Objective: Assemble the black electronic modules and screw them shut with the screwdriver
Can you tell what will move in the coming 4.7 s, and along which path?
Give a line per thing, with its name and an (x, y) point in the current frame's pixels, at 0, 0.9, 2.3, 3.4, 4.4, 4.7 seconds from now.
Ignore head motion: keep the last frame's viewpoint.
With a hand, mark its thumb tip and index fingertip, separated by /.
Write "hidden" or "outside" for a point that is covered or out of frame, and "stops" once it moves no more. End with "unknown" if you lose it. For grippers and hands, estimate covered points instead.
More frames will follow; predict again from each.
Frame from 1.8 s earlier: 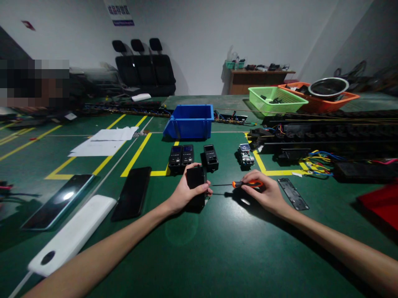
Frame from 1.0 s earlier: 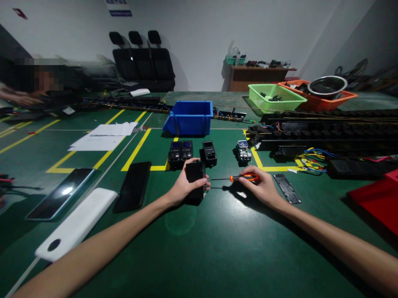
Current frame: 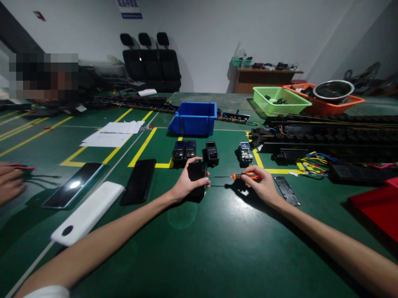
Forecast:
orange and black screwdriver: (240, 176) (240, 173) (240, 173) (239, 174) (235, 180) (230, 186)
assembled black electronic module: (197, 176) (184, 188) (161, 170) (182, 152) hidden hidden
assembled black electronic module: (179, 151) (179, 151) (179, 151) (190, 151) (201, 151) (200, 151)
assembled black electronic module: (190, 150) (190, 150) (190, 150) (199, 151) (209, 151) (210, 152)
left hand: (209, 179)/(201, 159) (181, 192)/(196, 198) (166, 183)/(169, 163) (192, 168)/(196, 142) (210, 165)/(208, 139) (218, 167)/(218, 140)
right hand: (242, 176)/(243, 175) (245, 175)/(245, 174) (243, 175)/(245, 174) (243, 175)/(245, 174) (240, 182)/(241, 179) (236, 190)/(236, 187)

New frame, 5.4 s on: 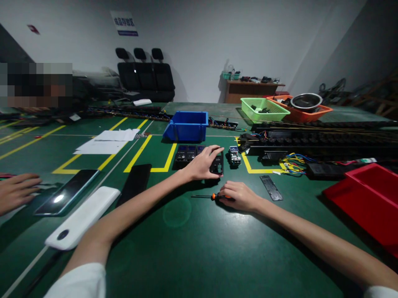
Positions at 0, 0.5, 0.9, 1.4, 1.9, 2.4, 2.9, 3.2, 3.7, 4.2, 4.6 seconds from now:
hollow black module housing: (217, 164) (216, 178) (215, 177) (213, 175) (210, 170) (210, 160) stops
circuit board module with display: (234, 156) (234, 156) (234, 156) (232, 164) (228, 169) (228, 170) (228, 170) (228, 170) (227, 172) stops
left hand: (221, 177)/(225, 149) (222, 189)/(220, 161) (220, 189)/(220, 162) (220, 189)/(219, 162) (221, 189)/(218, 161) (216, 182)/(212, 154) (208, 166)/(215, 163) (209, 164)/(216, 168) (210, 166)/(218, 167) stops
right hand: (222, 200)/(220, 198) (219, 205)/(218, 202) (238, 169)/(236, 157) (236, 177)/(231, 173) (227, 181)/(232, 157) (228, 183)/(228, 167) (227, 183)/(226, 166) (228, 183)/(226, 167) (227, 186)/(224, 168) (226, 188)/(222, 171) (226, 188)/(221, 171)

